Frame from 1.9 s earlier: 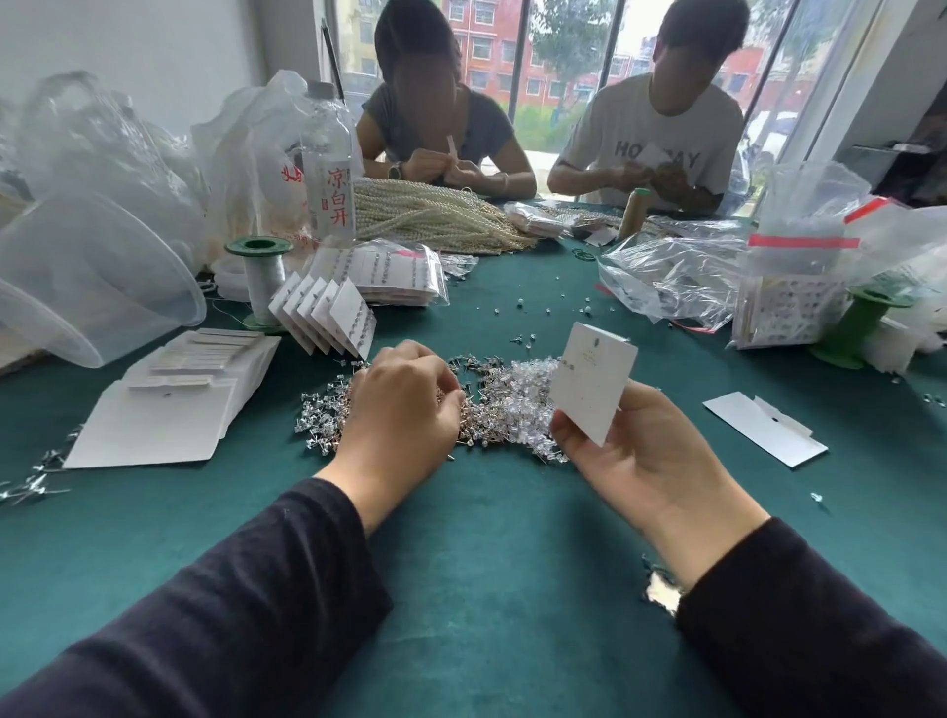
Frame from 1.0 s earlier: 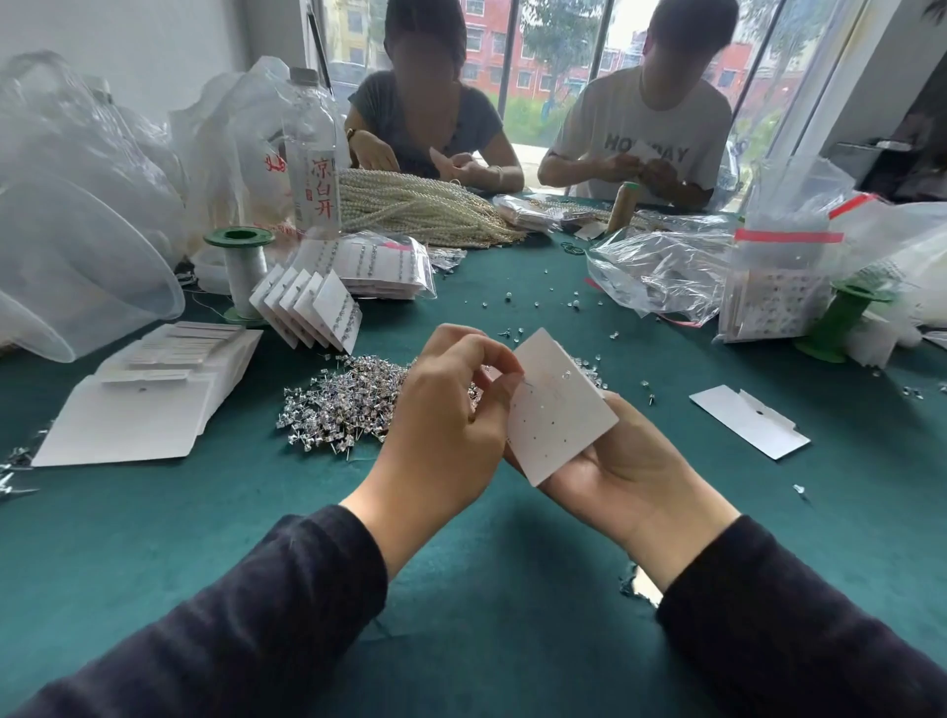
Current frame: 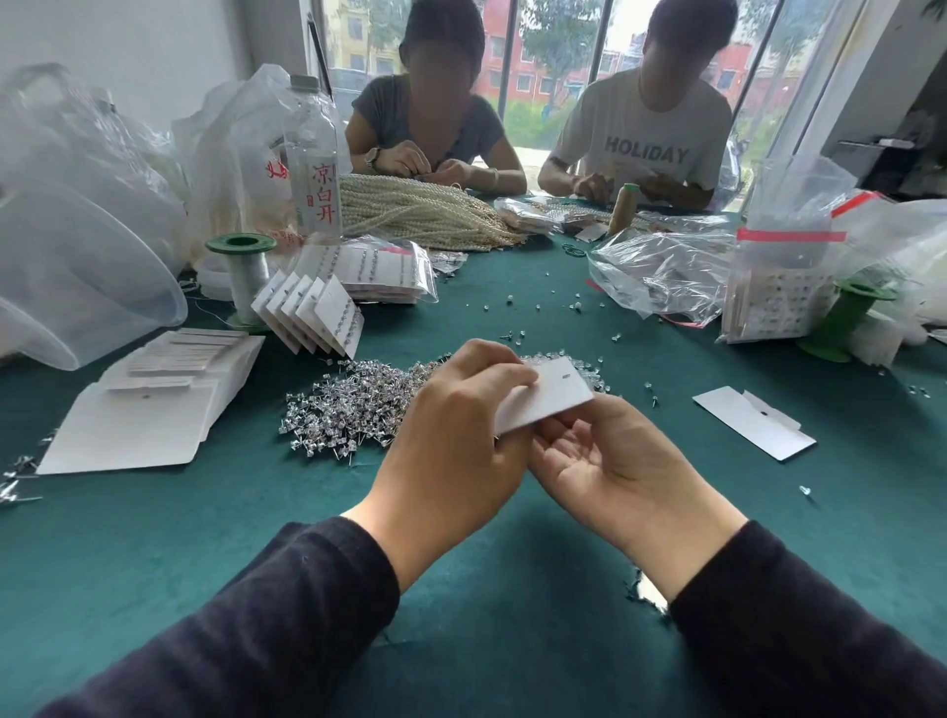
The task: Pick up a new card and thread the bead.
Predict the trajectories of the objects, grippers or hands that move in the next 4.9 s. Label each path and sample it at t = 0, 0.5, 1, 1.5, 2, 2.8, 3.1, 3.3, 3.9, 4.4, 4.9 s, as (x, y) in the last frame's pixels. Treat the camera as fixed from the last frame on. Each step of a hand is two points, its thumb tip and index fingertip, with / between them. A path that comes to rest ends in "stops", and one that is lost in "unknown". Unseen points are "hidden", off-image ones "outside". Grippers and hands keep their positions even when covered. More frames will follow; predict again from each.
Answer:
white earring display card: (542, 395) (524, 383) (456, 393) (481, 405) (480, 405) (475, 411) (477, 413) stops
left hand: (514, 417)/(532, 378) (508, 395)/(497, 428) (458, 391)/(471, 394) (479, 400)/(488, 396) (479, 401)/(486, 396) (481, 405)/(495, 399) (482, 409)/(496, 403) (485, 411)/(499, 404) (487, 409)/(502, 407) (491, 417)/(508, 421) (487, 412)/(505, 410)
right hand: (537, 393)/(517, 375) (507, 408)/(531, 386) (562, 399)/(555, 407) (558, 383)/(556, 390) (556, 378)/(556, 377) (501, 405)/(495, 404) (502, 407)/(497, 408) (503, 401)/(500, 403) (501, 408)/(497, 413) (493, 418)/(488, 421) (500, 409)/(498, 418)

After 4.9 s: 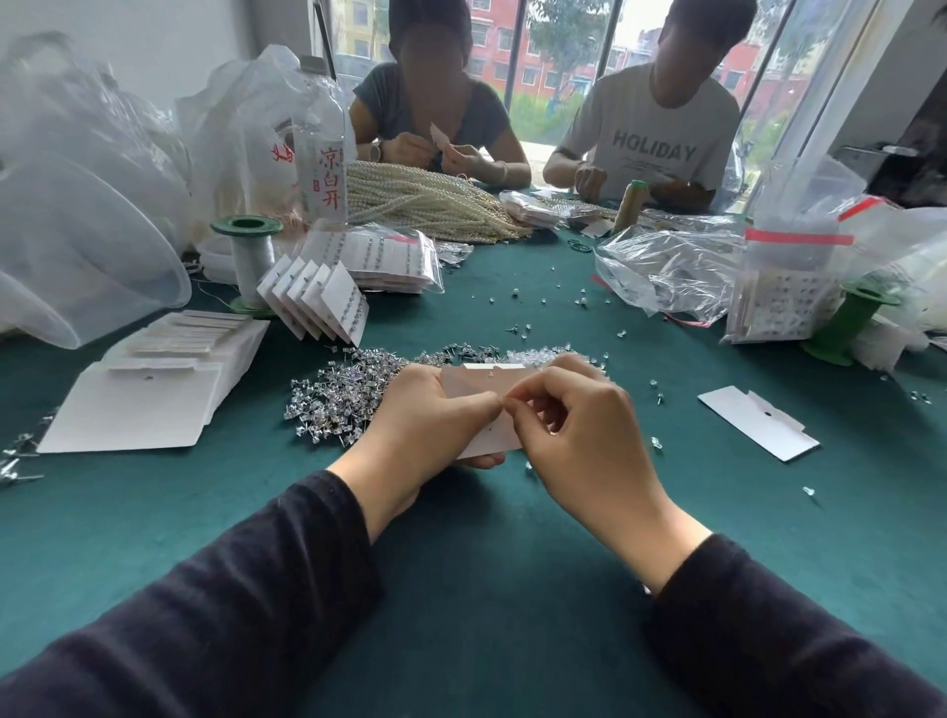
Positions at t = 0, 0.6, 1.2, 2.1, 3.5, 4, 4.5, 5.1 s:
white earring display card: (488, 410) (491, 398) (623, 318) (567, 359) (466, 356) (469, 360) (499, 398) (505, 412)
left hand: (496, 404)/(514, 401) (495, 395)/(516, 398) (467, 392)/(461, 389) (521, 370)/(511, 365) (448, 345)/(456, 338) (461, 351)/(472, 344) (494, 388)/(500, 384) (501, 399)/(514, 403)
right hand: (508, 401)/(507, 409) (516, 393)/(510, 400) (614, 330)/(622, 326) (557, 367)/(513, 358) (550, 379)/(549, 382) (540, 448)/(533, 455) (577, 387)/(576, 387) (522, 394)/(521, 396)

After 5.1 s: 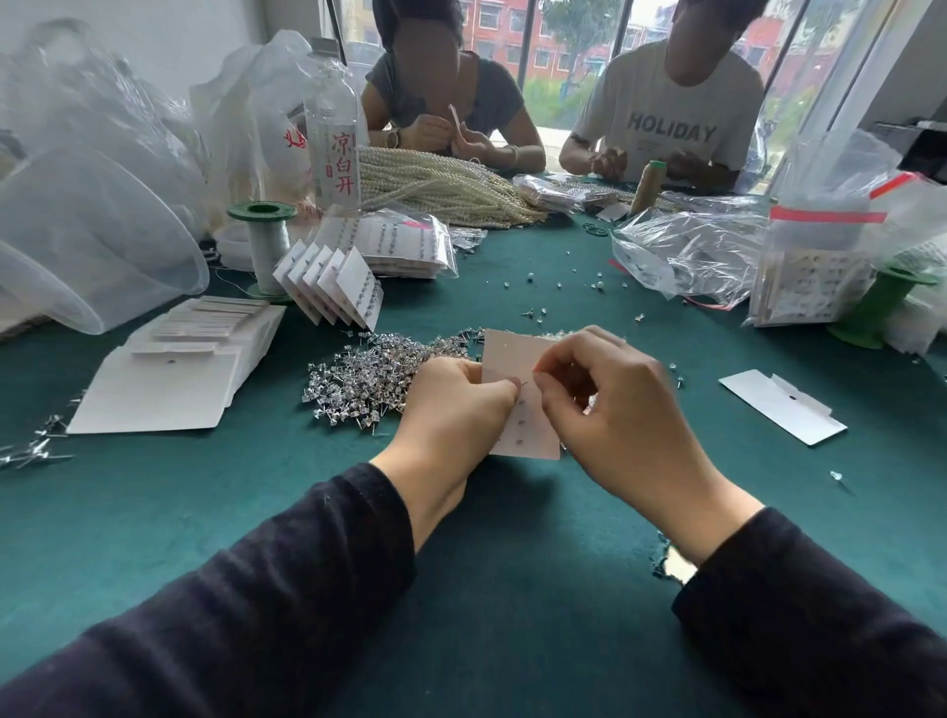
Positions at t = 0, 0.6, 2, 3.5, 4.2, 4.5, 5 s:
white earring display card: (521, 395) (520, 396) (517, 402) (630, 322) (598, 351) (595, 355) (579, 377)
left hand: (517, 382)/(530, 385) (518, 387)/(532, 393) (511, 383)/(519, 406) (484, 383)/(475, 375) (479, 347)/(479, 348) (498, 343)/(507, 342) (529, 337)/(530, 336)
right hand: (539, 377)/(537, 379) (527, 385)/(531, 390) (522, 392)/(530, 405) (639, 309)/(649, 314) (592, 370)/(539, 343) (589, 370)/(536, 344) (557, 367)/(505, 335)

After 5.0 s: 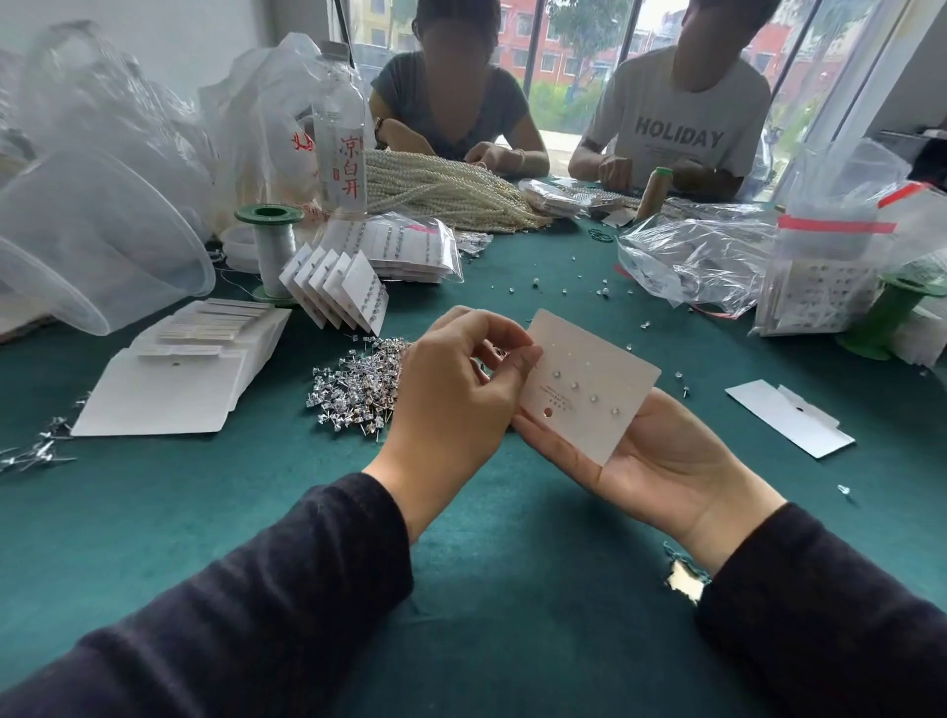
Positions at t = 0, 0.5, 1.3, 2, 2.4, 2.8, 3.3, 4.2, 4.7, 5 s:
white earring display card: (586, 386) (583, 393) (563, 394) (500, 375) (482, 375) (485, 385) (513, 405) (531, 422) (536, 429) (537, 431)
left hand: (535, 346)/(537, 345) (543, 357)/(540, 358) (569, 367)/(572, 370) (485, 344)/(489, 372) (463, 339)/(452, 351) (465, 351)/(448, 374) (506, 367)/(494, 374) (514, 389)/(515, 402) (522, 394)/(530, 412) (518, 396)/(530, 411)
right hand: (563, 377)/(511, 343) (564, 388)/(515, 355) (553, 367)/(553, 362) (586, 372)/(577, 365) (560, 401)/(563, 408) (549, 402)/(547, 406) (576, 386)/(578, 383) (574, 372)/(561, 364) (537, 396)/(533, 396) (539, 396)/(534, 398)

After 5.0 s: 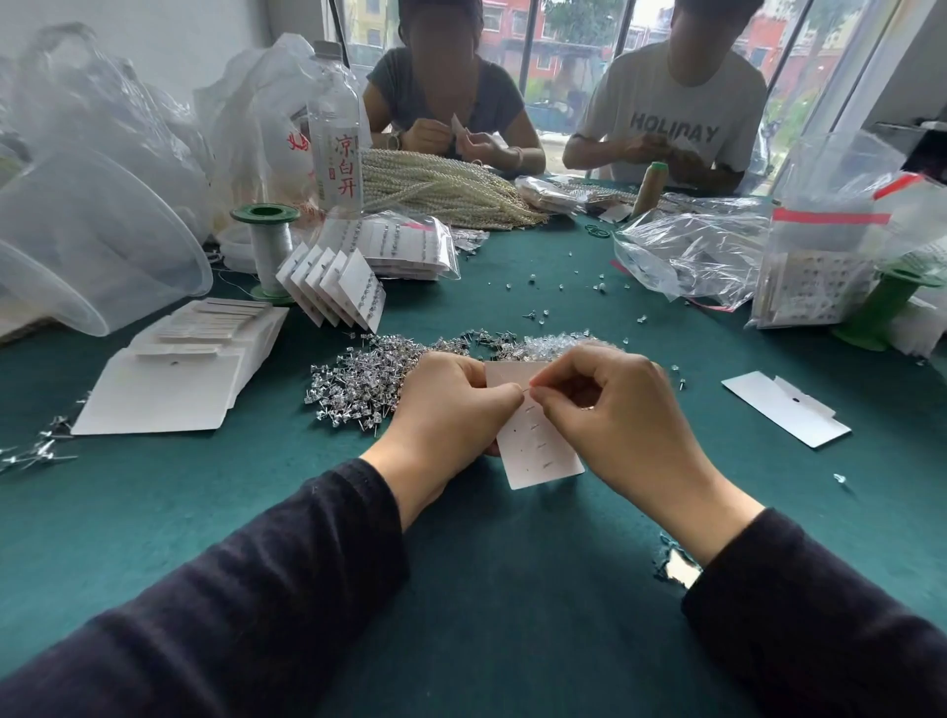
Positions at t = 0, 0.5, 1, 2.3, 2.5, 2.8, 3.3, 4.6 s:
white earring display card: (534, 423) (534, 427) (537, 433) (536, 434) (553, 429) (600, 343) (599, 373) (584, 396)
left hand: (515, 389)/(527, 404) (524, 390)/(511, 415) (525, 389)/(498, 417) (514, 383)/(513, 422) (547, 349)/(539, 419) (468, 360)/(455, 334) (482, 369)/(478, 364) (543, 355)/(532, 370)
right hand: (535, 389)/(530, 391) (535, 394)/(526, 397) (523, 399)/(514, 402) (530, 398)/(522, 408) (545, 388)/(535, 398) (598, 322)/(608, 316) (592, 361)/(544, 353) (554, 367)/(524, 356)

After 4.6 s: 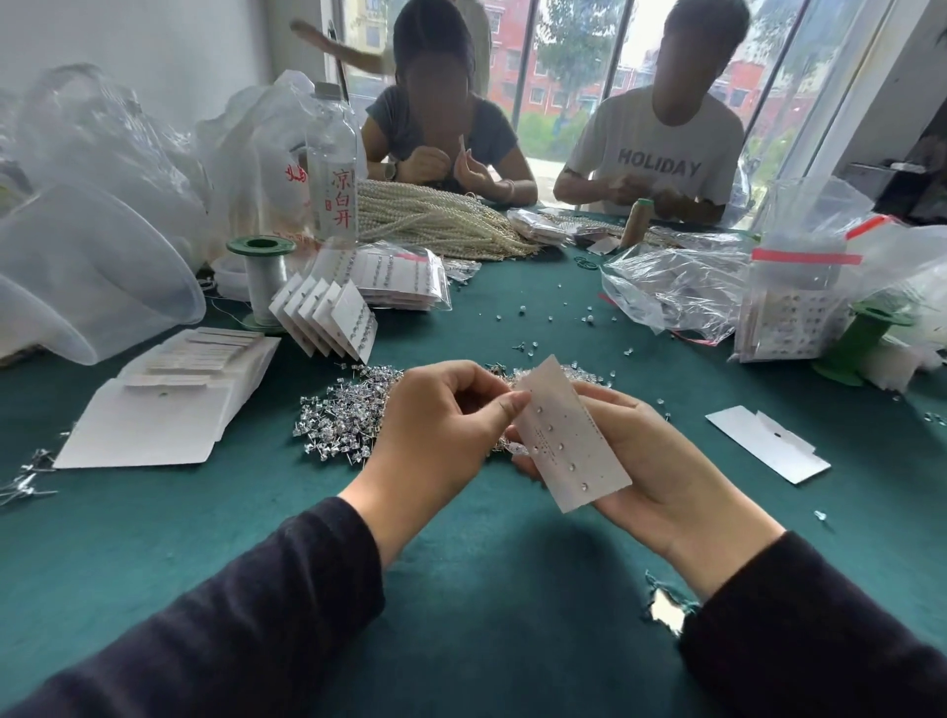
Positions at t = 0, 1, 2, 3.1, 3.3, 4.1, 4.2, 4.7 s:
white earring display card: (570, 434) (554, 440) (537, 469) (533, 494) stops
left hand: (531, 392)/(520, 407) (530, 396)/(548, 439) (494, 429)/(506, 451) (506, 435)/(507, 464) (506, 436)/(510, 464) (506, 434)/(514, 463) (506, 433)/(515, 464) (502, 435)/(505, 468)
right hand: (541, 405)/(512, 392) (538, 401)/(537, 401) (565, 426)/(556, 430) (575, 409)/(572, 416) (567, 410)/(563, 415) (574, 400)/(569, 383) (546, 413)/(544, 393) (545, 425)/(561, 431)

